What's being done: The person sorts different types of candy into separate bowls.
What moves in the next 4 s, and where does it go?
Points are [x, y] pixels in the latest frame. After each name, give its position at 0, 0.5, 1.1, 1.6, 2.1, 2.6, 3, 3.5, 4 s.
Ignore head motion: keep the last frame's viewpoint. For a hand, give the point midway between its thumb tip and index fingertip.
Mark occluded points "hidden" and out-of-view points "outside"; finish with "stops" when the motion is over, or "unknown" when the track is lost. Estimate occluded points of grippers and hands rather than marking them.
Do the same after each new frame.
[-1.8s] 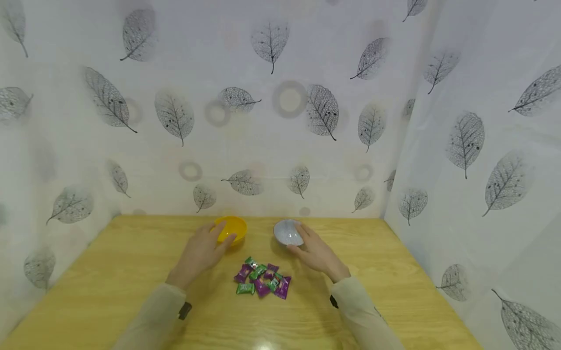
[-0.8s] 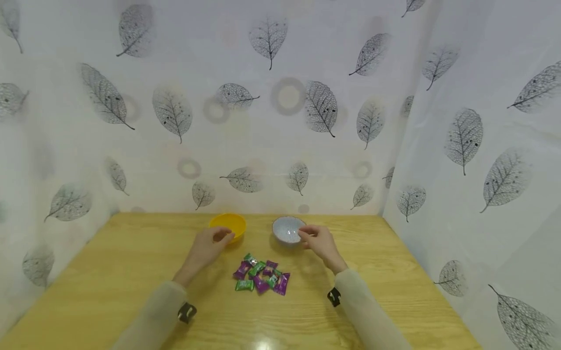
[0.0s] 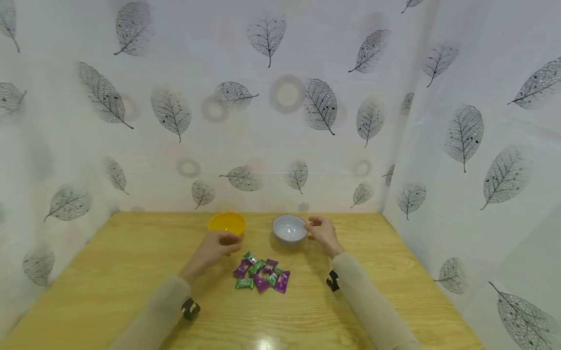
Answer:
purple wrapped candy: [242, 269] [242, 269] [242, 269] [240, 271] [240, 273] [240, 275] [241, 270] [253, 261] [265, 248]
left hand: [240, 243] [241, 249] [242, 267] [239, 272] [237, 273] [236, 277] [238, 275] [250, 264] [264, 252]

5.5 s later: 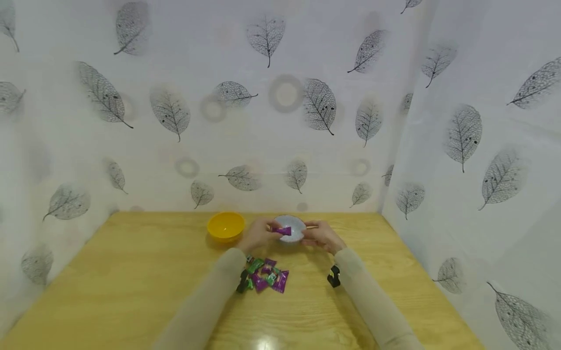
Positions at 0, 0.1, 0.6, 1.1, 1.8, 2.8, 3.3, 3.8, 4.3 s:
purple wrapped candy: [259, 283] [259, 283] [259, 283] [259, 283] [259, 283] [260, 281] [260, 279] [263, 267] [267, 261]
left hand: [282, 234] [283, 233] [285, 230] [276, 234] [263, 259] [256, 279] [256, 279] [258, 269] [263, 262]

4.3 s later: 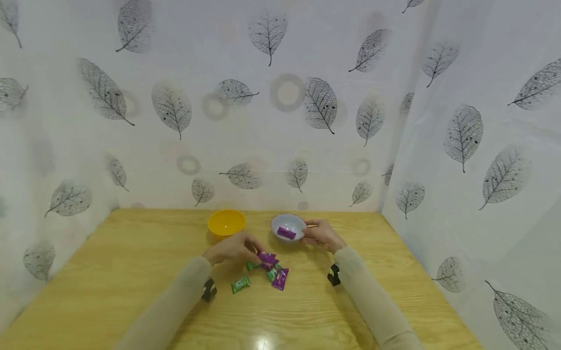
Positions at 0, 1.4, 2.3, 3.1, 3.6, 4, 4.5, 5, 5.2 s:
purple wrapped candy: [267, 259] [284, 229] [284, 235] hidden hidden hidden hidden hidden hidden
left hand: [263, 259] [280, 231] [274, 231] [269, 245] [266, 255] [268, 262] [268, 266] stops

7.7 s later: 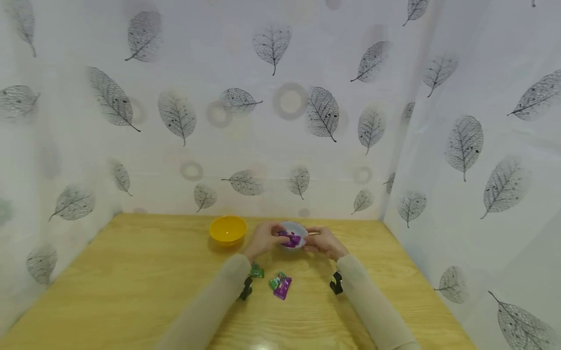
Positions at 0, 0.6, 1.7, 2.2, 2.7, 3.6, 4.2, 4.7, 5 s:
purple wrapped candy: [283, 288] [283, 288] [283, 288] [283, 288] [282, 287] [287, 288] [287, 279] [286, 266] [290, 255]
left hand: [288, 235] [284, 232] [283, 267] [283, 282] [285, 286] [284, 288] [283, 280] [284, 268] [286, 256]

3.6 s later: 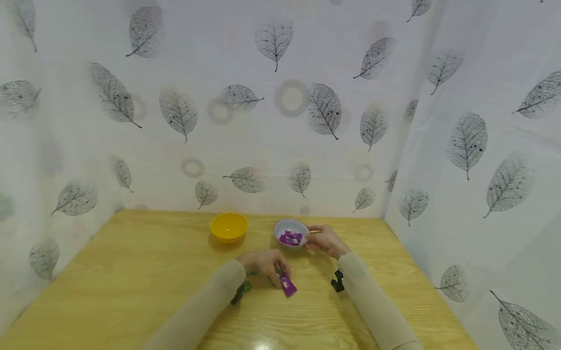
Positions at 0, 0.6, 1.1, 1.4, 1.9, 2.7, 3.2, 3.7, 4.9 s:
purple wrapped candy: [288, 285] [287, 276] [287, 263] [290, 252] [288, 236] [285, 227] [289, 224] [290, 237] hidden
left hand: [285, 285] [283, 277] [284, 265] [286, 253] [285, 238] [283, 230] [285, 228] [280, 228] [257, 226]

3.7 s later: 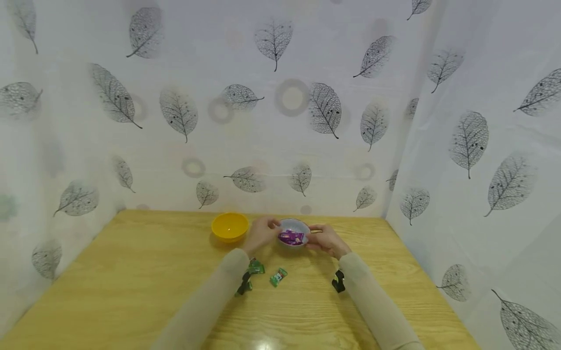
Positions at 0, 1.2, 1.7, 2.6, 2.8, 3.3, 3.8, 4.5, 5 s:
green wrapped candy: [279, 277] [279, 277] [279, 277] [279, 277] [278, 277] [278, 277] [279, 279] [277, 281] [268, 273]
left hand: [281, 228] [257, 225] [225, 218] [213, 224] stops
right hand: [307, 233] [307, 224] [292, 233] [277, 271] [278, 273] [279, 277] [281, 280] [280, 282] [273, 275]

